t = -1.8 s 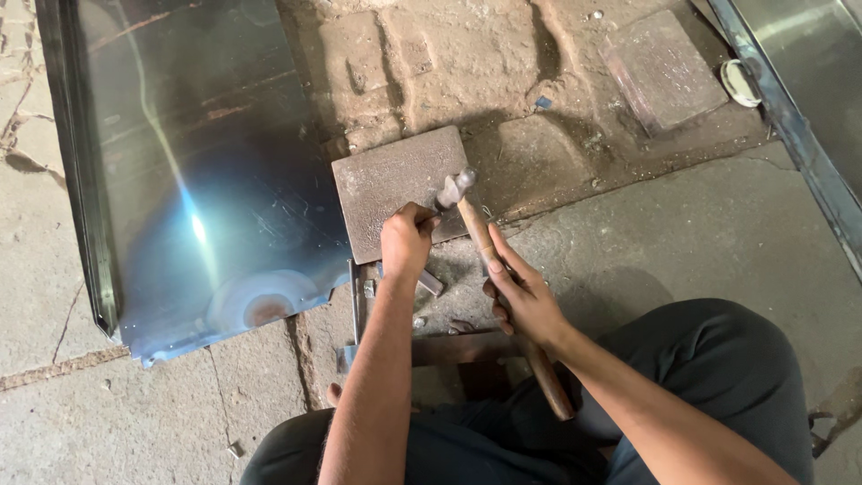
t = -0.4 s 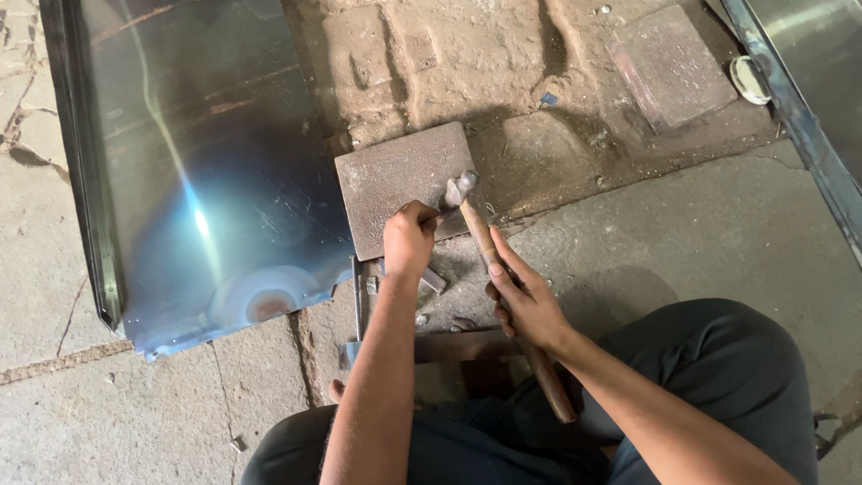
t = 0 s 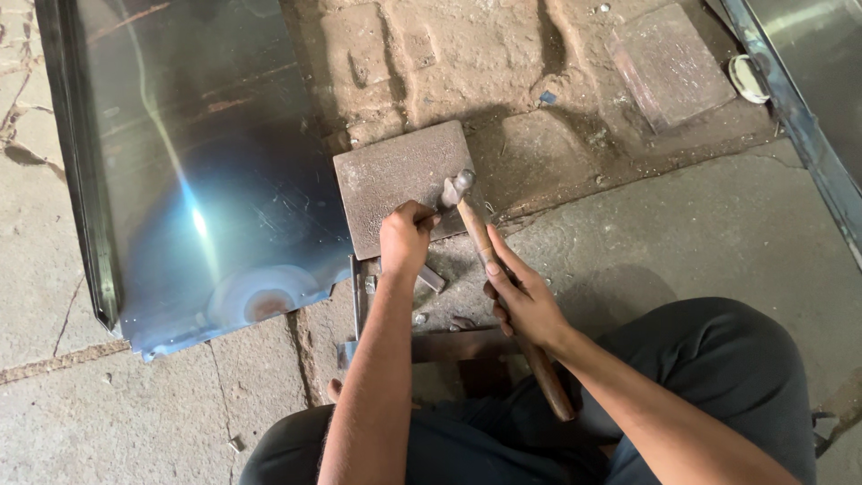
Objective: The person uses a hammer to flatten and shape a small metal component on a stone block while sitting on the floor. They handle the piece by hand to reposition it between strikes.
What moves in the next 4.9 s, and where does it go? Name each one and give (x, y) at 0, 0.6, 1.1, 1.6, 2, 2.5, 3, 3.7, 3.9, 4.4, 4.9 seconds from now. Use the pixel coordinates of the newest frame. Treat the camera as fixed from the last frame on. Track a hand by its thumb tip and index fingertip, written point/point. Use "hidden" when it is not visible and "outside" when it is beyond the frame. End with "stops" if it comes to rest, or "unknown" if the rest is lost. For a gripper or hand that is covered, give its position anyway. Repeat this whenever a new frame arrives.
wooden-handled ball-peen hammer: (501, 280) (500, 280) (500, 282) (498, 283) (497, 279) (496, 280) (492, 284) (483, 288) (487, 284) (528, 231) (526, 241)
right hand: (488, 270)/(492, 229) (486, 271)/(492, 227) (488, 271)/(494, 228) (485, 273)/(492, 227) (484, 273)/(488, 226) (483, 271)/(487, 228) (474, 276)/(480, 230) (464, 282)/(471, 236) (470, 277)/(477, 229) (518, 232)/(542, 251) (500, 241)/(528, 254)

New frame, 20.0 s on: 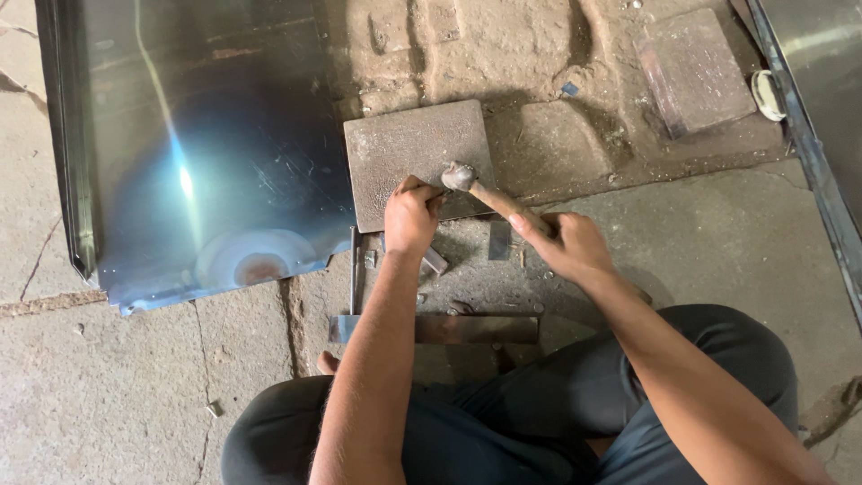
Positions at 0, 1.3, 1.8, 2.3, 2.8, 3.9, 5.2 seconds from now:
wooden-handled ball-peen hammer: (541, 228) (538, 233) (549, 227) (614, 240) (620, 271) stops
small folded metal piece: (444, 191) (440, 192) (442, 190) (440, 188) (478, 264) (497, 223) (493, 213)
left hand: (438, 201)/(438, 193) (435, 200)/(437, 192) (437, 196)/(434, 189) (443, 194)/(434, 186) (480, 276)/(466, 278) (490, 218)/(491, 221) (485, 203)/(482, 215)
right hand: (513, 227)/(542, 250) (509, 228)/(536, 248) (518, 221)/(550, 251) (570, 220)/(582, 205) (489, 266)/(480, 253) (504, 238)/(498, 220) (503, 218)/(501, 220)

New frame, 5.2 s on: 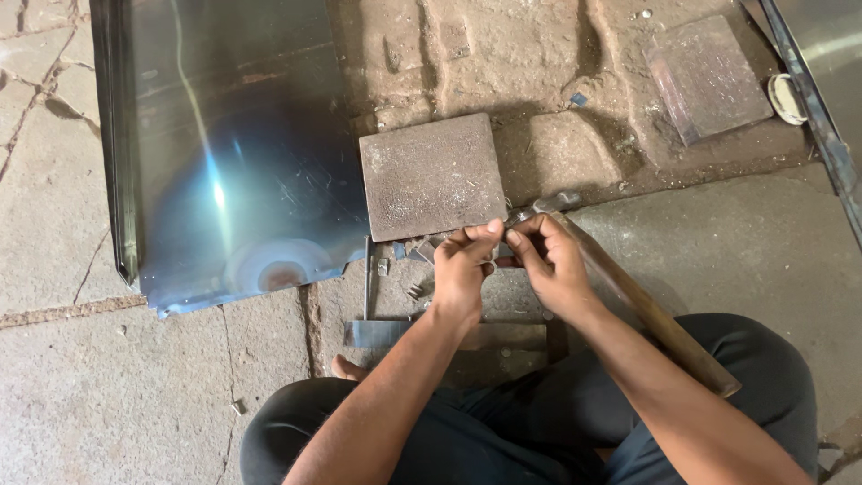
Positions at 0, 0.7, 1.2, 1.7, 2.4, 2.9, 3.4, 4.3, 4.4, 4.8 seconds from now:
wooden-handled ball-peen hammer: (633, 290) (633, 290) (633, 290) (633, 290) (633, 290) (633, 290) (630, 296) (547, 232) (543, 233) (535, 240)
small folded metal piece: (504, 232) (499, 229) (500, 227) (500, 228) (497, 229) (487, 240) (450, 211) (454, 198) stops
left hand: (495, 222)/(493, 233) (489, 227)/(488, 232) (492, 222)/(493, 231) (494, 222)/(493, 233) (472, 220)/(485, 232) (476, 235)/(474, 239) (444, 208)/(437, 201) (469, 238)/(445, 214) (469, 238)/(446, 215) (469, 229)/(438, 231)
right hand: (513, 236)/(512, 238) (509, 233)/(509, 236) (509, 236)/(503, 238) (509, 237)/(505, 236) (506, 238)/(509, 229) (494, 260)/(493, 237) (579, 273)/(594, 237) (530, 216)/(544, 202) (523, 223)/(539, 209) (519, 225)/(533, 211)

